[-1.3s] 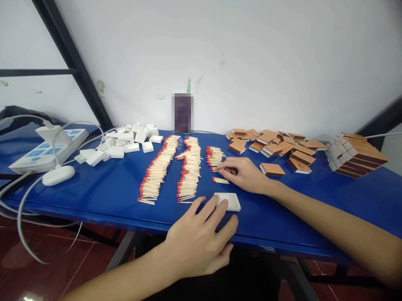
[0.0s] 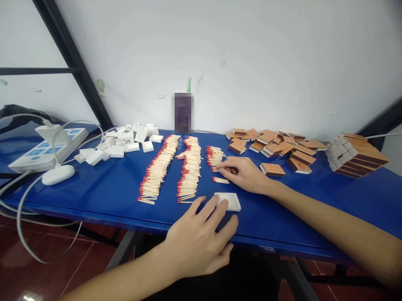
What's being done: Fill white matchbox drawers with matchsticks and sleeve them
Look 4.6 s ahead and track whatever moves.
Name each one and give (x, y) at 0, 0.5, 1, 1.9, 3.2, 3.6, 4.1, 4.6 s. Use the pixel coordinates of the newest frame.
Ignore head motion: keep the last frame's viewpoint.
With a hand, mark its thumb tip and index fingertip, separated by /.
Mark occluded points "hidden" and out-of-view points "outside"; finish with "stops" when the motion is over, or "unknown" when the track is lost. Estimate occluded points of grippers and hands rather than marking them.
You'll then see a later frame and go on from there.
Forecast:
right hand: (221, 170)/(216, 173) (220, 170)/(217, 174) (221, 169)/(218, 174) (221, 169)/(216, 172) (220, 170)/(219, 173) (218, 172)/(220, 176) (218, 174)/(221, 178) (220, 175)/(222, 181)

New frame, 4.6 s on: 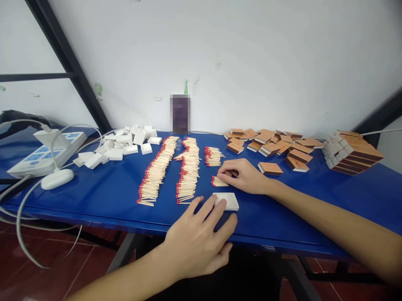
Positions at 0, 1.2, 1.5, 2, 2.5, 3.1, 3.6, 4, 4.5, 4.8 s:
right hand: (218, 175)/(221, 181) (218, 171)/(214, 169) (218, 168)/(215, 166) (221, 169)/(220, 172) (216, 167)/(216, 166) (217, 168)/(214, 168) (217, 168)/(213, 169) (218, 168)/(213, 169) (218, 168)/(213, 171) (219, 168)/(215, 172)

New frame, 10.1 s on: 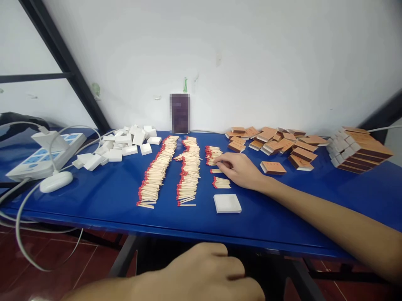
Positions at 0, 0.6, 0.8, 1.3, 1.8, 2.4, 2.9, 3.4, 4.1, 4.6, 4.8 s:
left hand: outside (235, 268)/(217, 263) (236, 268)/(218, 261) stops
right hand: (219, 163)/(214, 165) (221, 164)/(218, 168) (220, 163)/(219, 168) (222, 165)/(220, 170) (226, 162)/(220, 165) (226, 162)/(222, 167) (225, 163)/(217, 167) stops

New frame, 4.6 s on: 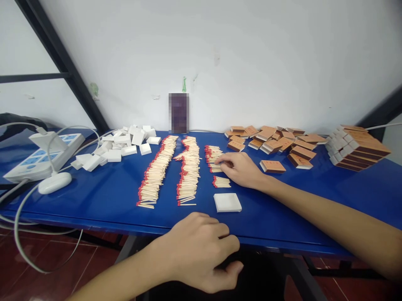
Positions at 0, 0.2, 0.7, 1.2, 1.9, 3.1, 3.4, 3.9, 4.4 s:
right hand: (224, 164)/(215, 166) (223, 164)/(215, 166) (220, 167)/(212, 170) (219, 167)/(211, 169) (221, 165)/(211, 165) (215, 168)/(215, 170) (217, 170)/(217, 172) (220, 173)/(220, 176) (218, 180)/(220, 176)

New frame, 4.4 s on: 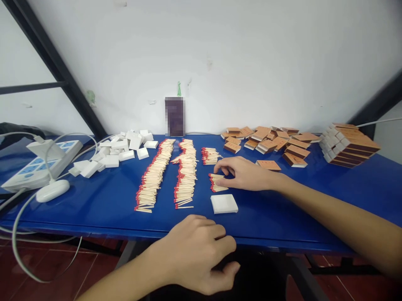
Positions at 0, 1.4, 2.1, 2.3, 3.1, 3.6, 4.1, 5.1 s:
right hand: (215, 182)/(218, 178) (217, 187)/(221, 185) (218, 165)/(213, 164) (216, 165)/(210, 164) (215, 168)/(211, 168) (216, 168)/(213, 169) (218, 170)/(216, 172) (219, 168)/(211, 168)

